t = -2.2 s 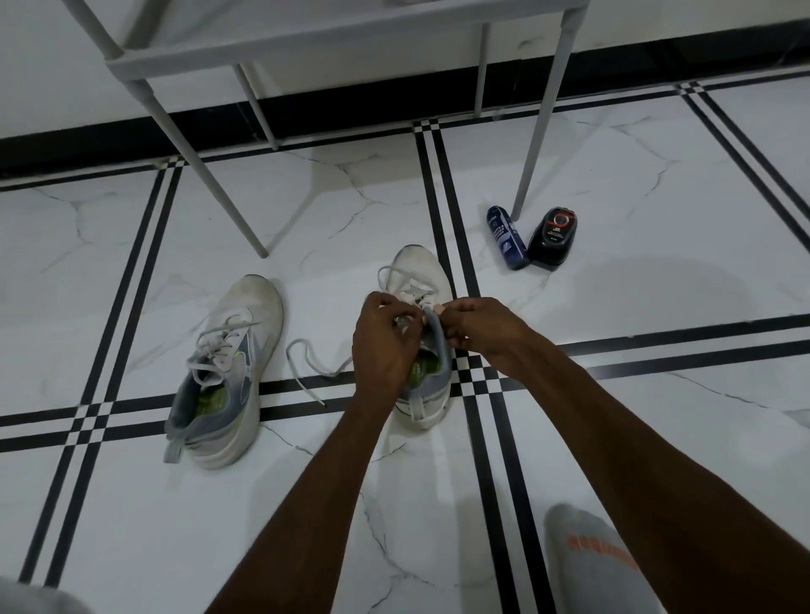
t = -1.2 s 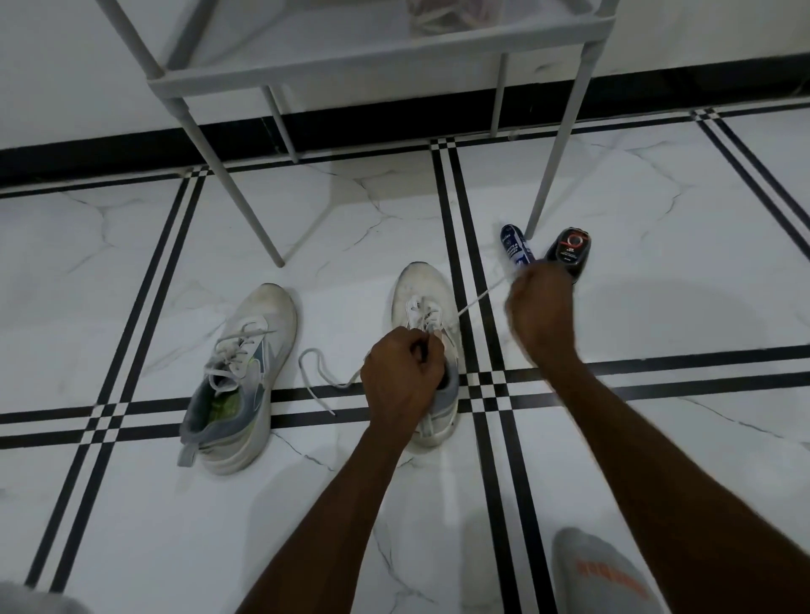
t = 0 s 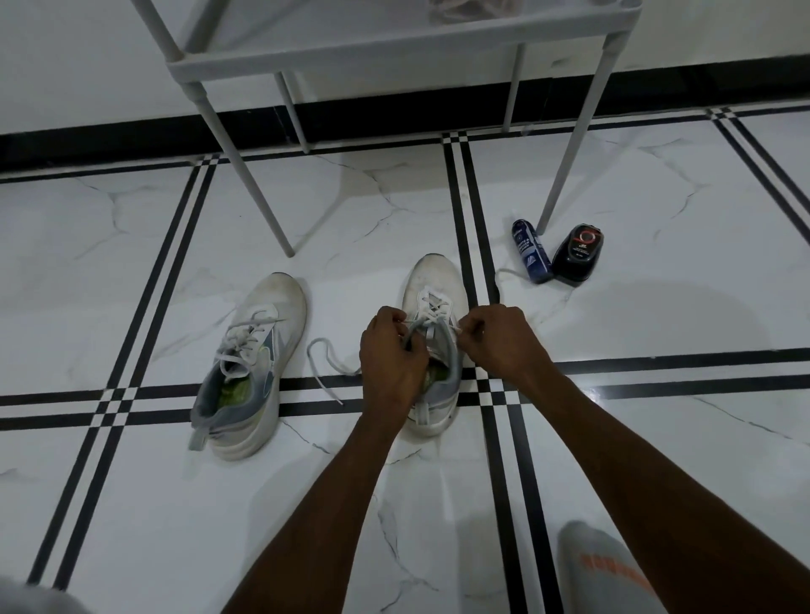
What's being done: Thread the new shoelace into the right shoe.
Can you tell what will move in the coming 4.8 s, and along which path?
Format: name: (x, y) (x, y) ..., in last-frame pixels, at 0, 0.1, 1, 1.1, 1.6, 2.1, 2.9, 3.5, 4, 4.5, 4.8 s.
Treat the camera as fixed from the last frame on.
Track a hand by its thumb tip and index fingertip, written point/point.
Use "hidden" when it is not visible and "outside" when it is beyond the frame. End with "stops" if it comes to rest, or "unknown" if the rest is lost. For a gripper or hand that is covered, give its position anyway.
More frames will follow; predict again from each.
white shoelace: (434, 319) (434, 320) (460, 282) (443, 279) (456, 297) (431, 312) (409, 325) (409, 322) (409, 321) (394, 322) (406, 322)
left hand: (416, 334)/(406, 320) (414, 334)/(404, 318) (447, 263)/(454, 265) (400, 252)/(395, 239) (454, 290)/(457, 281) (429, 319)/(412, 319) (402, 330)/(404, 331) (408, 330)/(409, 328) (404, 326)/(403, 330) (309, 316)/(299, 307) (392, 327)/(396, 327)
right hand: (460, 333)/(465, 340) (472, 335)/(470, 343) (482, 279)/(485, 284) (488, 279)/(489, 284) (475, 276)/(477, 279) (457, 260)/(440, 264) (424, 342)/(425, 334) (422, 333)/(424, 336) (406, 325)/(423, 336) (419, 335)/(424, 341) (417, 334)/(422, 337)

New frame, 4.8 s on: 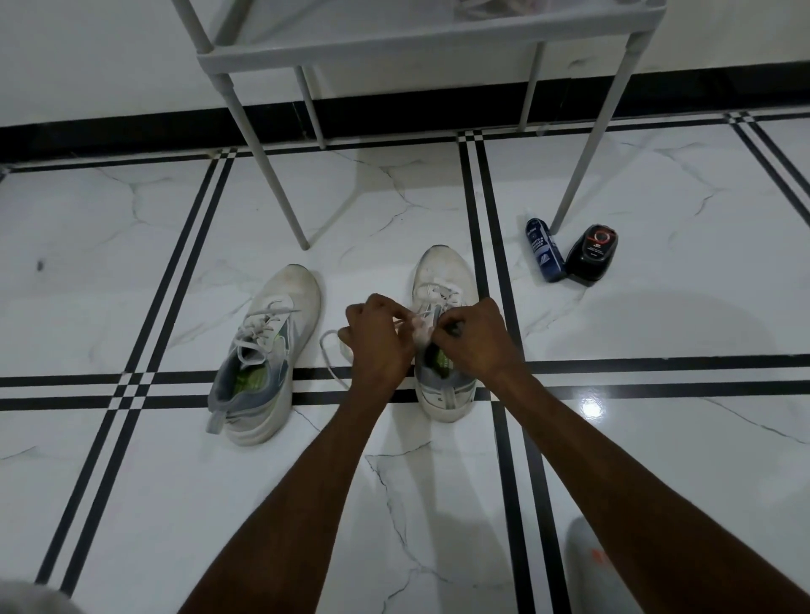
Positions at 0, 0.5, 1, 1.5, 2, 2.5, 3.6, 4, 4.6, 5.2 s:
white shoelace: (421, 315) (416, 316) (430, 304) (396, 306) (382, 286) (383, 277) (438, 295) (451, 294) stops
left hand: (407, 319)/(411, 320) (384, 328)/(392, 322) (419, 311)/(418, 314) (388, 266)/(386, 301) (365, 279)/(365, 314) (350, 280)/(354, 312) (422, 286)/(423, 284) (450, 301)/(448, 301) (452, 312)/(450, 313) (445, 323)/(439, 326)
right hand: (432, 328)/(436, 331) (435, 327)/(440, 331) (437, 330)/(441, 335) (401, 298)/(398, 306) (406, 283)/(393, 279) (415, 273)/(408, 258) (460, 302)/(471, 291) (462, 314)/(466, 322) (465, 316)/(463, 316) (468, 313)/(459, 319)

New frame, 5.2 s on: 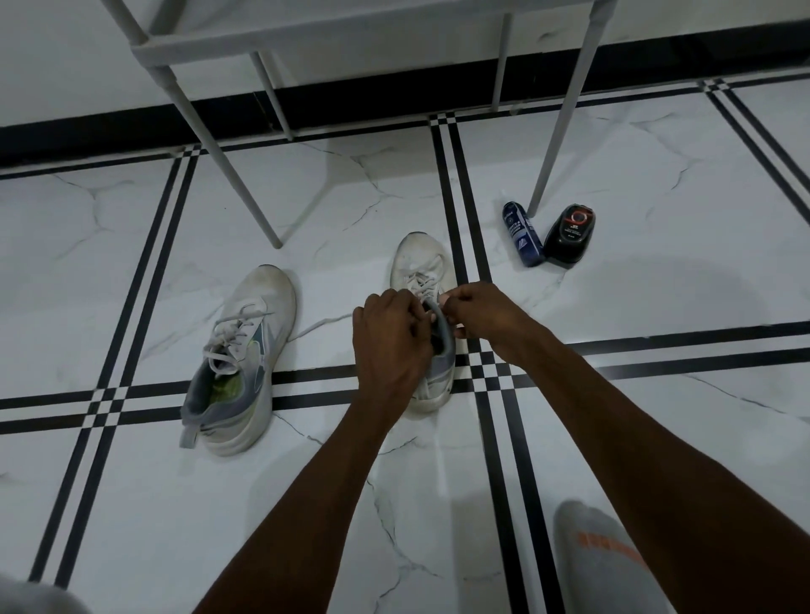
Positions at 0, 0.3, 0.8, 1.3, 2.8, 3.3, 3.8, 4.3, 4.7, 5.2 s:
white shoelace: (428, 286) (423, 296) (422, 295) (433, 292) (422, 294) (415, 268) (407, 269) (415, 272) (394, 267) (402, 276)
left hand: (421, 317)/(415, 321) (439, 315)/(435, 335) (433, 315)/(432, 335) (433, 313)/(433, 330) (390, 301)/(390, 313) (396, 231)/(407, 242) (387, 235)/(415, 258) (408, 268)/(419, 263) (322, 230)/(337, 271) (383, 247)/(395, 283)
right hand: (445, 305)/(436, 312) (453, 303)/(441, 310) (441, 307)/(439, 311) (448, 305)/(443, 300) (439, 306)/(439, 308) (429, 238)/(421, 243) (399, 256)/(408, 277) (420, 257)/(420, 253) (415, 268)/(421, 261) (400, 272)/(404, 264)

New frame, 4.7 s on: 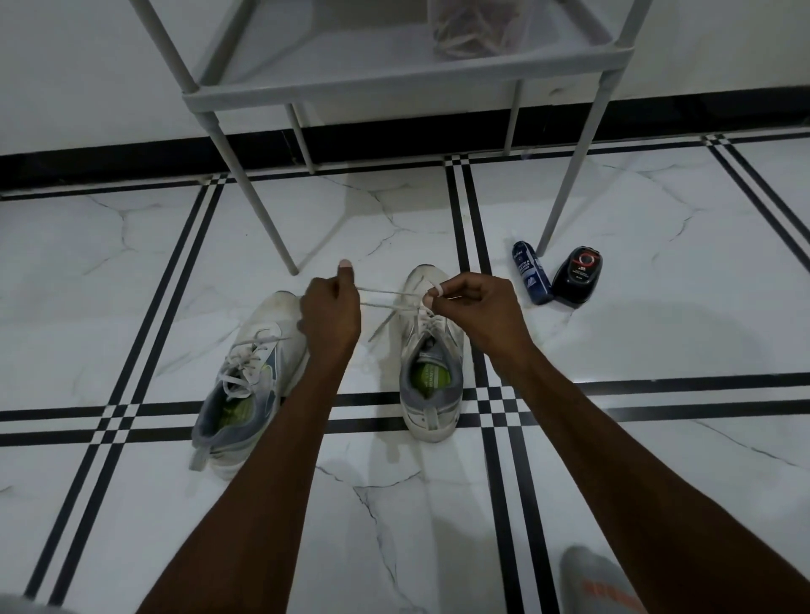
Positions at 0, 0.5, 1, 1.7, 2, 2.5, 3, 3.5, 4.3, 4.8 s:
white shoelace: (409, 301) (416, 310) (421, 310) (432, 322) (432, 319) (432, 321) (431, 292) (430, 222) (432, 209) (431, 211)
left hand: (341, 263)/(353, 302) (399, 281)/(408, 315) (405, 280)/(410, 318) (374, 327)/(396, 345) (417, 324)/(417, 341) (401, 320)/(406, 336) (377, 202)/(401, 212) (386, 30)/(412, 47) (422, 8)/(426, 5) (423, 15)/(424, 3)
right hand: (429, 303)/(435, 296) (414, 307)/(419, 299) (420, 305)/(424, 297) (471, 334)/(469, 346) (446, 332)/(452, 335) (467, 323)/(467, 330) (467, 179)/(442, 192) (454, 28)/(428, 61) outside (446, 1)/(436, 4)

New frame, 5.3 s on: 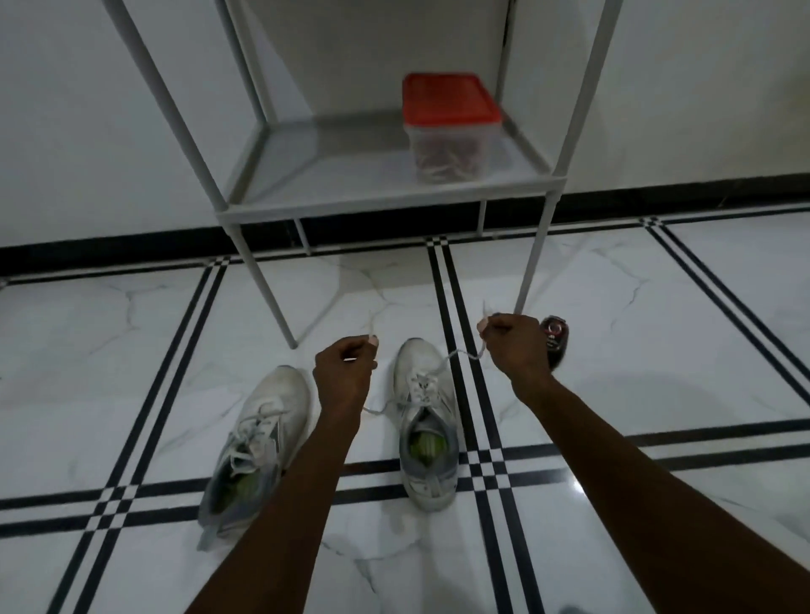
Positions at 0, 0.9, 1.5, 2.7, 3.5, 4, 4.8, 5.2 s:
white shoelace: (425, 385) (425, 394) (422, 378) (422, 393) (425, 398) (426, 404) stops
left hand: (373, 339)/(370, 339) (398, 410)/(395, 417) (403, 366)/(419, 364) (414, 382)/(400, 367) (391, 391)/(396, 394) (376, 408)/(380, 409) (373, 415)/(369, 415) (372, 419)/(367, 419)
right hand: (481, 325)/(480, 330) (439, 404)/(450, 418) (435, 379)/(425, 359) (434, 392)/(429, 387) (458, 390)/(463, 395) (476, 405)/(485, 407) (496, 404)/(495, 408) (498, 415)/(498, 414)

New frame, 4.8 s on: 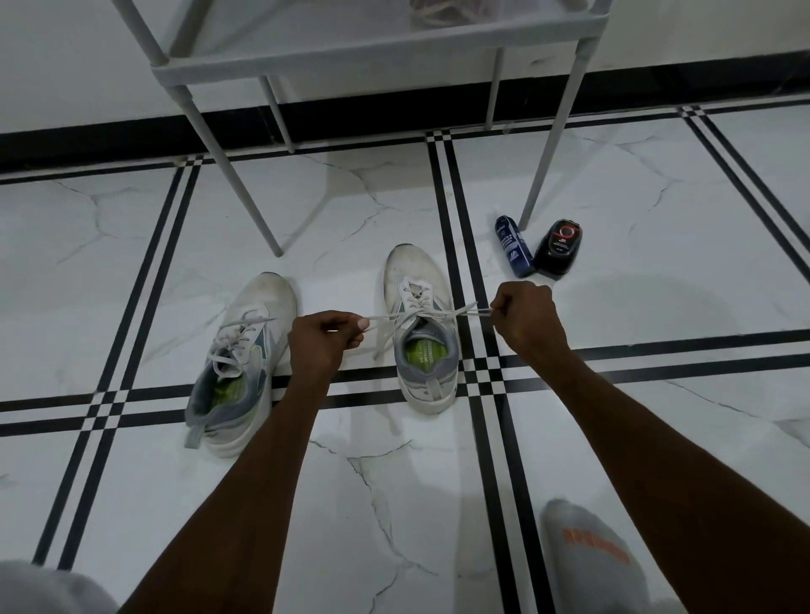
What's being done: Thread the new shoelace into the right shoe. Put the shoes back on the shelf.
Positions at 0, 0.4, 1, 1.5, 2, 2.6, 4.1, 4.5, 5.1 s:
white sneaker with green insole (right foot): (421, 329) (421, 329) (421, 329) (421, 329) (421, 329) (419, 329) (402, 281) (398, 173) hidden
white sneaker with green insole (left foot): (242, 363) (242, 363) (242, 363) (242, 363) (242, 363) (236, 360) (340, 306) (295, 205) hidden
white shoelace: (419, 313) (421, 316) (425, 309) (420, 310) (418, 310) (411, 311) (397, 268) (393, 164) hidden
left hand: (363, 321)/(359, 321) (362, 325)/(357, 325) (412, 313)/(411, 309) (408, 309)/(406, 309) (389, 312)/(393, 310) (281, 297)/(269, 287) (343, 339)/(314, 302) (281, 232)/(247, 193) unknown
right hand: (496, 310)/(495, 314) (498, 322)/(498, 321) (429, 326)/(436, 315) (434, 323)/(437, 321) (443, 312)/(444, 312) (423, 323)/(432, 306) (417, 304)/(421, 266) (412, 213)/(441, 177) unknown

